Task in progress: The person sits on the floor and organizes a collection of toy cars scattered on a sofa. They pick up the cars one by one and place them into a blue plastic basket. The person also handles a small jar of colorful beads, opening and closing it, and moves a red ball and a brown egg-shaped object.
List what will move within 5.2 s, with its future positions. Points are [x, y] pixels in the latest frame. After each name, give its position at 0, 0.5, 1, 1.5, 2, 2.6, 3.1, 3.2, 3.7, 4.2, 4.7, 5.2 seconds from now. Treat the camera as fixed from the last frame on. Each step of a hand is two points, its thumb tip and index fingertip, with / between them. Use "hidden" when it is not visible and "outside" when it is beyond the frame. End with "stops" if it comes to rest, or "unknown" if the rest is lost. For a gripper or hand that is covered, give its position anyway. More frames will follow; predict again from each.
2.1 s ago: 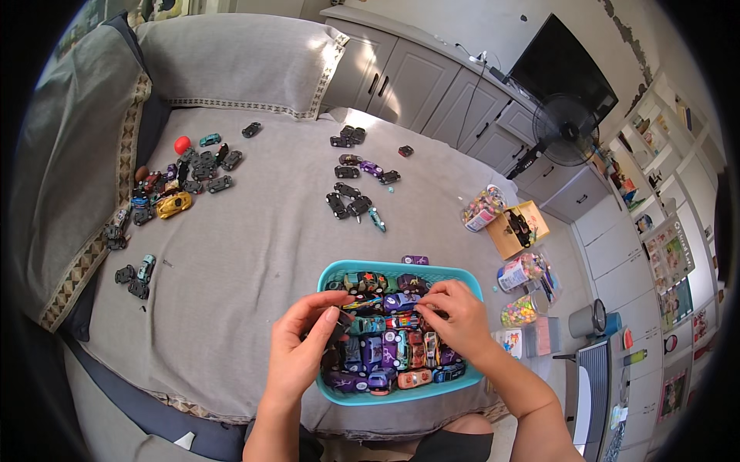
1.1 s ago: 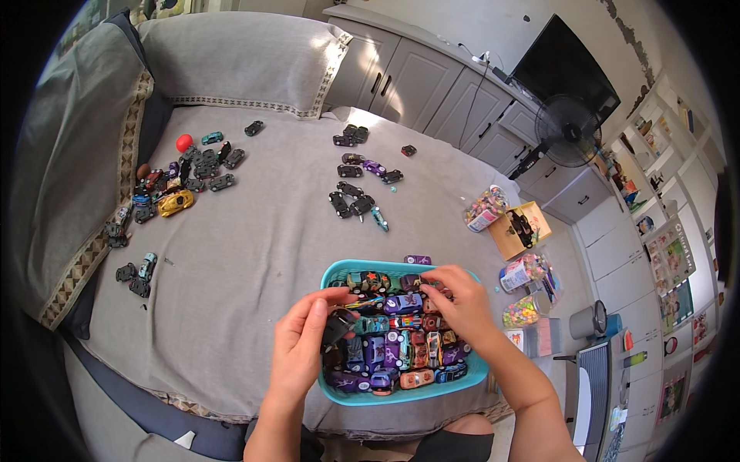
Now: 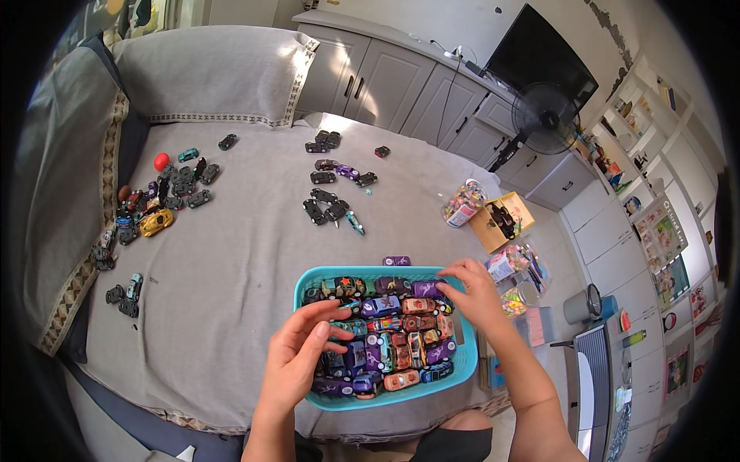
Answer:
pale blue toy car: [133, 286] [133, 286] [133, 286] [133, 286] [133, 286] [143, 282] [249, 308] [330, 329] [421, 321] [384, 318] stops
purple toy car: hidden hidden hidden hidden hidden hidden [230, 318] [306, 336] [340, 341] [290, 331] [330, 332] [404, 303]
left hand: [326, 322]/[335, 300] [328, 324]/[336, 302] [299, 315]/[307, 302] [291, 305]/[299, 294] [153, 291]/[127, 280] [151, 285]/[139, 286] [277, 314]/[250, 301] [358, 340]/[326, 325] [380, 334]/[354, 337] [315, 314]/[309, 321] [303, 312]/[320, 307] [335, 319]/[350, 312]
right hand: [441, 284]/[443, 274] [429, 296]/[432, 289] [354, 337]/[355, 321] [365, 332]/[370, 316] [416, 331]/[418, 323] [408, 338]/[407, 328] [415, 354]/[422, 336] [397, 380]/[414, 347] [416, 343]/[429, 309] [390, 329]/[392, 310] [385, 336]/[390, 321] [421, 322]/[425, 309]

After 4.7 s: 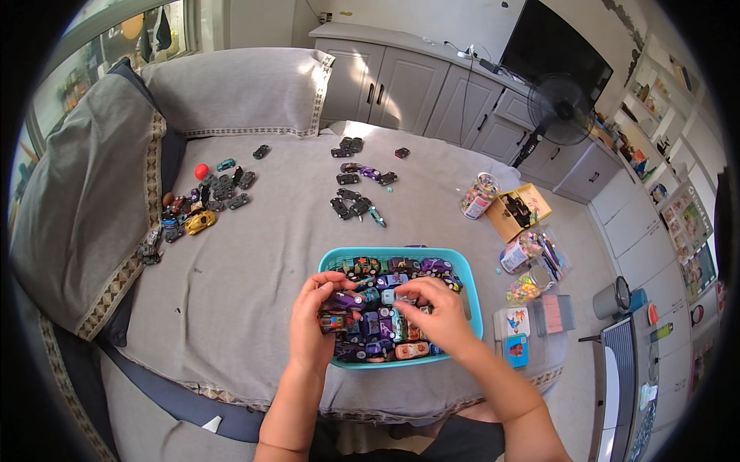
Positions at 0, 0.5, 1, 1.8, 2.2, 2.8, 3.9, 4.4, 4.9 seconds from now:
purple toy car: [347, 299] [414, 279] stops
red and blue patterned toy car: [334, 322] [347, 321] [341, 322] [349, 322] [393, 304] [429, 297] hidden hidden hidden
left hand: [325, 281]/[339, 278] [350, 287]/[365, 284] [340, 280]/[358, 283] [335, 276]/[362, 281] [348, 282]/[369, 281] [348, 294]/[342, 283] [182, 266]/[157, 245] [169, 246]/[161, 240] [206, 251]/[199, 243]
right hand: [396, 306]/[401, 294] [428, 295]/[433, 285] [436, 280]/[440, 286] [410, 308]/[417, 293] [404, 318]/[404, 295] [430, 303]/[432, 288] [421, 275]/[418, 267] [309, 247]/[302, 240] [311, 266]/[304, 260]

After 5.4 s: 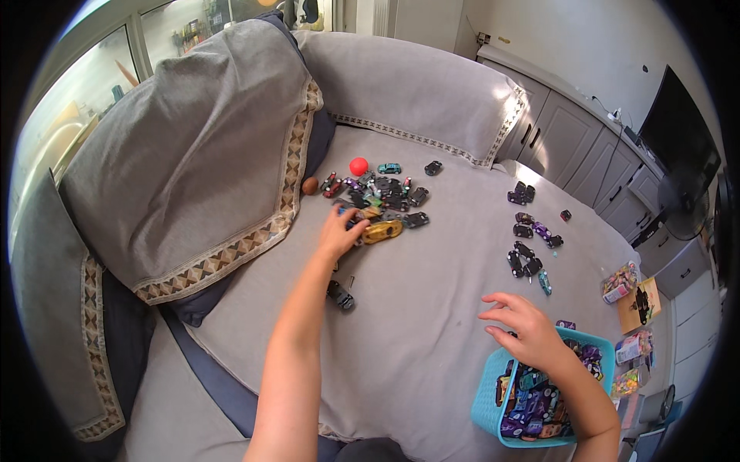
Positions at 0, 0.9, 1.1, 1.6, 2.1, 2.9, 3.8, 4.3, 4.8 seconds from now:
white striped toy race car: hidden [426, 339] [429, 361] [429, 361] [429, 361] hidden [411, 356] [558, 408] [557, 394]
reddish-brown toy car: hidden hidden [405, 342] [405, 342] [405, 342] hidden hidden [573, 434] [568, 417]
dark maroon toy jeep: hidden hidden hidden hidden hidden hidden hidden [565, 415] [560, 400]
gold toy sports car: [382, 231] [447, 307] [458, 321] [458, 321] [458, 321] hidden hidden hidden hidden
bright blue toy car: [348, 248] [429, 317] [433, 331] stops
yellow multicolored toy car: hidden [420, 285] [440, 292] [440, 292] hidden hidden hidden hidden hidden
green toy car: [372, 200] [397, 236] [397, 236] [399, 255] [396, 267] [388, 294] stops
bunch of dark toy cars: [391, 195] [391, 195] [391, 195] [428, 232] [443, 306] [435, 306] stops
left hand: [367, 225]/[354, 207] [429, 317]/[424, 291] [409, 274]/[403, 255] [425, 228]/[419, 212] [446, 297]/[444, 273] [435, 353]/[424, 324] [444, 369]/[424, 355] [573, 431]/[568, 407] [574, 414]/[565, 393]
right hand: [491, 332]/[485, 319] [482, 328]/[475, 308] [500, 322]/[495, 302] [502, 319]/[493, 312] [508, 318]/[505, 303] [568, 423]/[572, 416] [562, 432]/[570, 421] [553, 445]/[583, 422] [568, 427]/[596, 398]

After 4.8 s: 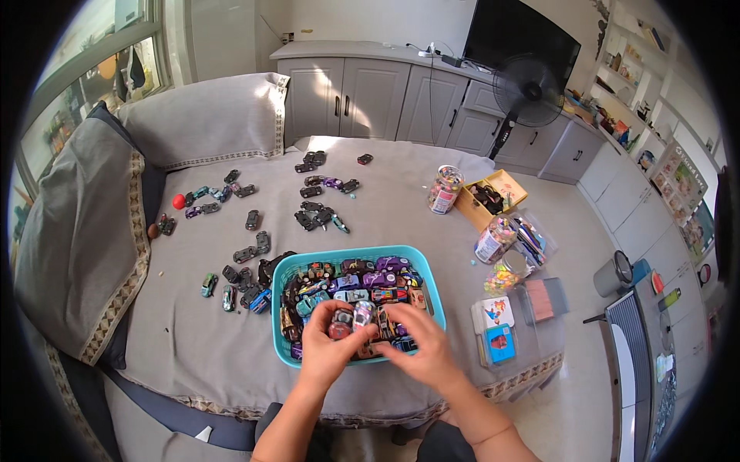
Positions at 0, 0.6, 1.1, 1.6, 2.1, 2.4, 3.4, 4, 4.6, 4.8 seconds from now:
white striped toy race car: [363, 314] [378, 327] [335, 303] [331, 303] [337, 303] [344, 306] [416, 282] [408, 284] stops
reddish-brown toy car: [339, 330] [352, 345] [310, 328] [307, 327] [313, 328] [318, 329] [325, 332] stops
dark maroon toy jeep: [342, 316] [358, 329] [315, 310] [312, 309] [318, 309] [324, 312] [334, 317] stops
left hand: [373, 327]/[349, 310] [385, 342]/[361, 317] [342, 314]/[319, 298] [338, 314]/[316, 298] [344, 316]/[322, 298] [350, 319]/[328, 300] [360, 324]/[341, 311] [357, 322]/[339, 309] stops
right hand: [383, 343]/[394, 305] [374, 358]/[385, 317] [402, 296]/[403, 274] [401, 301]/[401, 282] [397, 302]/[392, 292] [396, 309]/[395, 290] [416, 308]/[418, 262] [418, 302]/[409, 270] [412, 301]/[404, 279] [403, 301]/[396, 287]

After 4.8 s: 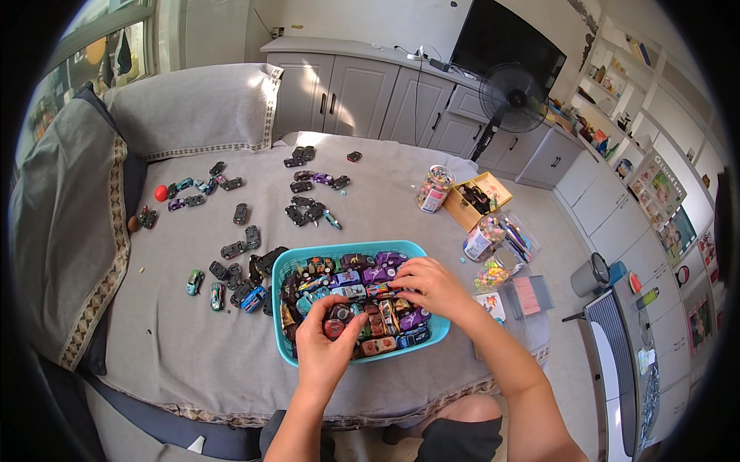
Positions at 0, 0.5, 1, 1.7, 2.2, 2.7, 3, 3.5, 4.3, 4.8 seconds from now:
reddish-brown toy car: [334, 328] [335, 337] [363, 330] [427, 299] [424, 293] stops
dark maroon toy jeep: [340, 313] [325, 305] [344, 309] [333, 306] [340, 306] [356, 305] [376, 325] [399, 321] [415, 310] [417, 307]
left hand: [361, 315]/[344, 302] [307, 296]/[323, 288] [339, 305]/[334, 285] [340, 301]/[334, 286] [336, 312]/[336, 285] [358, 318]/[350, 289] [385, 335]/[370, 294] [395, 341]/[388, 315] [341, 304]/[340, 297] [342, 305]/[342, 298]
right hand: [402, 297]/[396, 283] [352, 354]/[345, 324] [366, 343]/[367, 309] [430, 311]/[435, 296] [432, 305]/[432, 294] [424, 298]/[416, 278] [395, 331]/[377, 306] [410, 330]/[403, 304] [411, 320]/[427, 307] [415, 314]/[428, 306]

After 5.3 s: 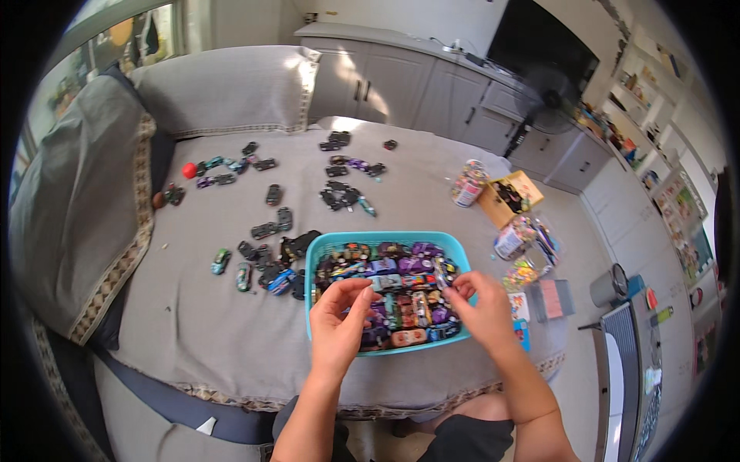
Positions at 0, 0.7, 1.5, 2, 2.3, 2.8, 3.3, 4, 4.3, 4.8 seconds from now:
gold toy sports car: hidden hidden hidden [263, 254] [264, 256] [286, 268] [293, 265] [295, 266] stops
bright blue toy car: [281, 281] [287, 287] [292, 292] [255, 285] [258, 294] [275, 306] [282, 307] [284, 308] stops
yellow multicolored toy car: hidden hidden hidden [244, 268] [246, 270] [267, 281] [273, 282] [274, 283] stops
red and green toy car: hidden hidden hidden [283, 212] [448, 243] [449, 309] [477, 293] [460, 295] [459, 298] [454, 294]
left hand: [365, 289]/[365, 281] [305, 288]/[280, 260] [292, 299]/[276, 290] [267, 265]/[250, 259] [267, 269]/[252, 255] [291, 281]/[270, 264] [299, 282]/[278, 265] stops
right hand: [448, 292]/[458, 288] [294, 257]/[272, 237] [279, 259]/[267, 252] [273, 228]/[274, 215] [430, 268]/[436, 235] [429, 321]/[430, 303] [449, 306]/[459, 298] [435, 328]/[452, 310] [437, 330]/[451, 308] [440, 312]/[438, 292]

